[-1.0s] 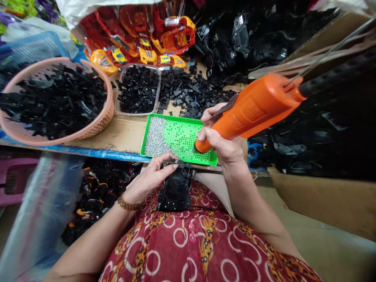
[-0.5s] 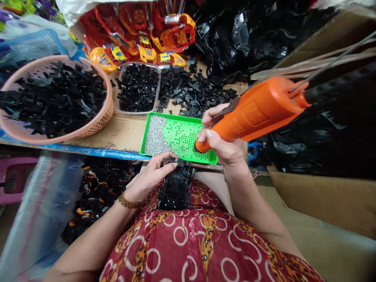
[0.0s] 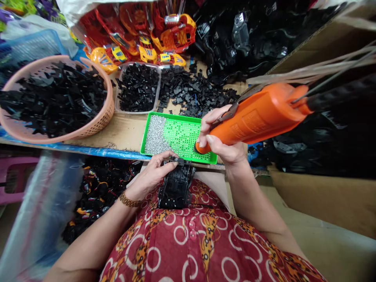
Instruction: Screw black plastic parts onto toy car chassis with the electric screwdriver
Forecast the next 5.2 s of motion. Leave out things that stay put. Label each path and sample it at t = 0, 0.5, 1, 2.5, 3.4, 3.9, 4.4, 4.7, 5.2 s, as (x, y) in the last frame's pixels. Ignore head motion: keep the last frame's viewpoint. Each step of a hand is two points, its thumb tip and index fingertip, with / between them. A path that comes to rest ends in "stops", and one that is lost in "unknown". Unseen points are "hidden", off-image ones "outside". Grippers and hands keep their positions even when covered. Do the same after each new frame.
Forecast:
orange electric screwdriver: (255, 117) (251, 113) (266, 108) hidden hidden hidden hidden hidden (336, 42)
black toy car chassis: (176, 185) (176, 186) (175, 187) (177, 189) (177, 190) (177, 189) (178, 188) (177, 185) (163, 180)
right hand: (202, 136)/(208, 125) (199, 132)/(210, 116) (205, 130)/(218, 111) (204, 150)/(211, 114) unknown

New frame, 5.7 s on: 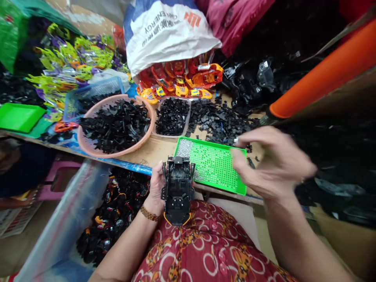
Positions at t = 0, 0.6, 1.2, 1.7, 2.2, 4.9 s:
black toy car chassis: (178, 190) (162, 186) (167, 193) (166, 193) (181, 198) hidden
small black plastic part: hidden hidden hidden (179, 128) (201, 159) (207, 178)
left hand: (166, 159)/(185, 166) (148, 159)/(169, 167) (153, 164)/(177, 172) (153, 165)/(172, 164) (170, 170)/(196, 160) unknown
right hand: (219, 149)/(221, 142) (179, 120)/(177, 119) (183, 122)/(180, 121) (175, 123)/(178, 125) (199, 156)/(199, 156) (214, 185)/(211, 189)

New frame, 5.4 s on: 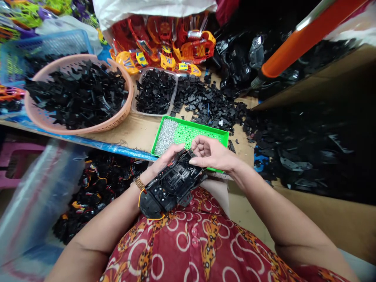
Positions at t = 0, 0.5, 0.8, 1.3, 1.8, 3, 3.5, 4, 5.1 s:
orange electric screwdriver: (308, 35) (308, 35) (308, 35) (308, 35) outside hidden (268, 119) (270, 118) (321, 114)
black toy car chassis: (173, 184) (180, 187) (192, 179) (192, 187) (191, 193) (185, 181) (181, 180) (181, 181) (182, 189)
small black plastic part: (188, 156) (197, 154) (197, 153) (200, 162) hidden hidden hidden hidden hidden
left hand: (185, 144)/(190, 154) (192, 145)/(197, 152) (194, 148)/(201, 152) (203, 170)/(201, 166) (202, 170)/(198, 170) (192, 163)/(188, 160) (189, 163)/(187, 161) (186, 162)/(185, 160) (189, 170)/(185, 167)
right hand: (187, 166)/(194, 150) (194, 164)/(199, 149) (199, 154)/(202, 146) (206, 173)/(201, 164) (306, 55)/(316, 24) unknown

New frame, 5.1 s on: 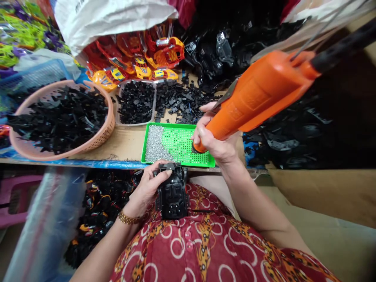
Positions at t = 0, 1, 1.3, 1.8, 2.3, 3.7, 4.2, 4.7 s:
orange electric screwdriver: (256, 98) (226, 114) (225, 114) (227, 115) (233, 113) hidden hidden (247, 144)
right hand: (192, 129)/(203, 112) (186, 135)/(195, 125) (185, 137)/(194, 122) (188, 135)/(197, 119) (188, 134)/(199, 118) unknown

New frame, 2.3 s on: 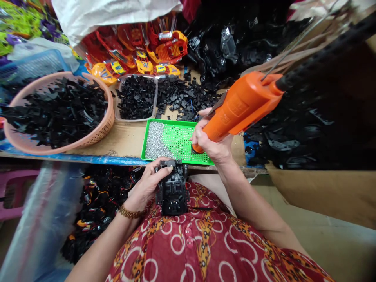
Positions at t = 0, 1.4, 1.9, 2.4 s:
orange electric screwdriver: (239, 110) hidden hidden (263, 136)

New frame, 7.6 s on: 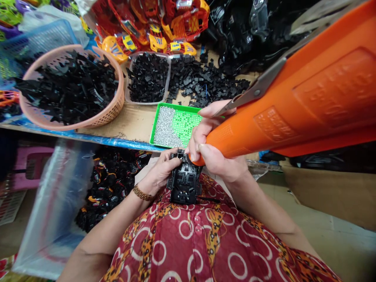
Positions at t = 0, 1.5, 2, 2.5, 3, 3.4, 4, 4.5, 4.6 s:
orange electric screwdriver: (300, 102) (299, 101) (298, 102) (294, 108) (295, 102) (304, 96) (318, 93) (319, 89) (318, 89)
black toy car chassis: (184, 179) (185, 178) (186, 179) (188, 179) (189, 178) stops
left hand: (190, 161)/(186, 156) (186, 159)/(181, 157) (186, 160)/(180, 161) unknown
right hand: (188, 147)/(197, 147) (191, 145)/(197, 146) (192, 143)/(198, 145) (195, 138)/(202, 144) (196, 137)/(210, 131) (199, 132)/(214, 115) (192, 137)/(217, 113) (195, 139)/(214, 113) (195, 136)/(211, 119)

